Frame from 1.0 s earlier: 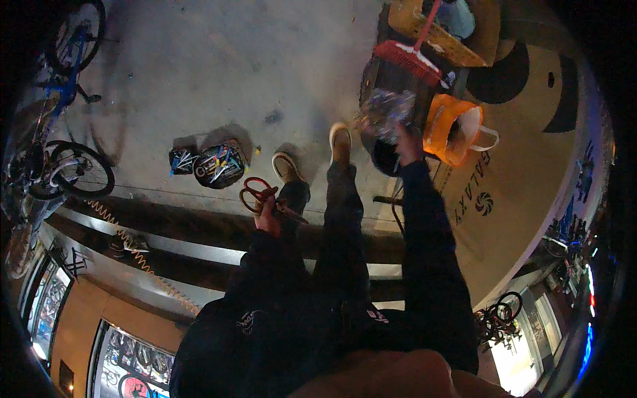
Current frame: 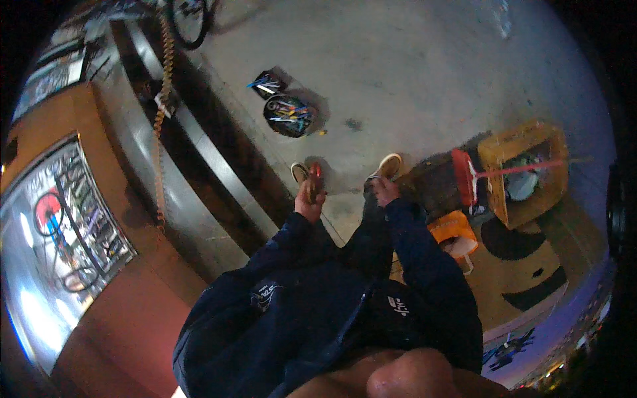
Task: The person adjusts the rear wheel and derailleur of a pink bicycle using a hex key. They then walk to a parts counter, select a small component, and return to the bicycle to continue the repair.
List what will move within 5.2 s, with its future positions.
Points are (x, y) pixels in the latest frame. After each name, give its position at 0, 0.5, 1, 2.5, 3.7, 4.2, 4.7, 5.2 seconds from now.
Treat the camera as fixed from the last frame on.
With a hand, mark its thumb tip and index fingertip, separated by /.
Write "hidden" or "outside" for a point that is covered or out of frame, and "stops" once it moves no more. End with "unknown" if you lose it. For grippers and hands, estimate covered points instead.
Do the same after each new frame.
red-handled scissors: (315, 182) (272, 175) (294, 116) hidden hidden hidden hidden hidden
white bubble-wrap pouch: (164, 103) (164, 103) (164, 103) (164, 103) (160, 106) (155, 103) (197, 98) (178, 78)
dirty grey rag: hidden hidden hidden hidden hidden (177, 117) (148, 137) (146, 144)
left hand: (322, 193)/(318, 181) (265, 196)/(257, 178) (251, 214)/(249, 208) (194, 130)/(197, 130) (181, 125)/(180, 126) (184, 116)/(185, 114) (141, 144)/(146, 144) (154, 106)/(156, 110)
right hand: (375, 179)/(371, 184) (288, 172)/(290, 179) (303, 123)/(306, 128) (239, 97)/(240, 94) (165, 111)/(168, 109) (162, 100)/(163, 99) (199, 93)/(203, 92) (178, 74)/(180, 75)

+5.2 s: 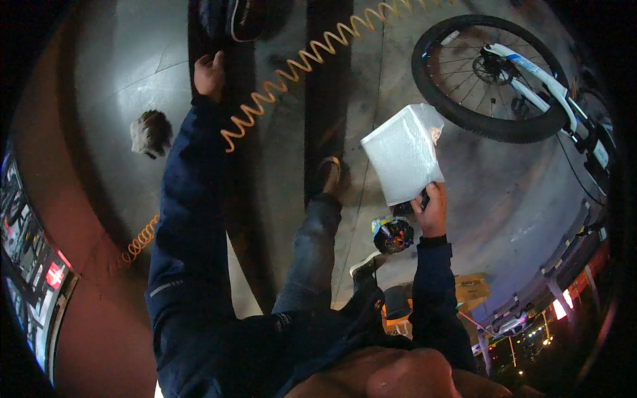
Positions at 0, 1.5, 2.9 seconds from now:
white bubble-wrap pouch: (403, 154) (394, 321) (430, 344)
black bike bag with white piping: (234, 18) (447, 338) (447, 383)
left hand: (222, 54)/(210, 58) (423, 353)/(420, 352) (418, 397)/(428, 388)
right hand: (428, 183)/(423, 179) (401, 351)/(399, 349) (439, 379)/(439, 372)

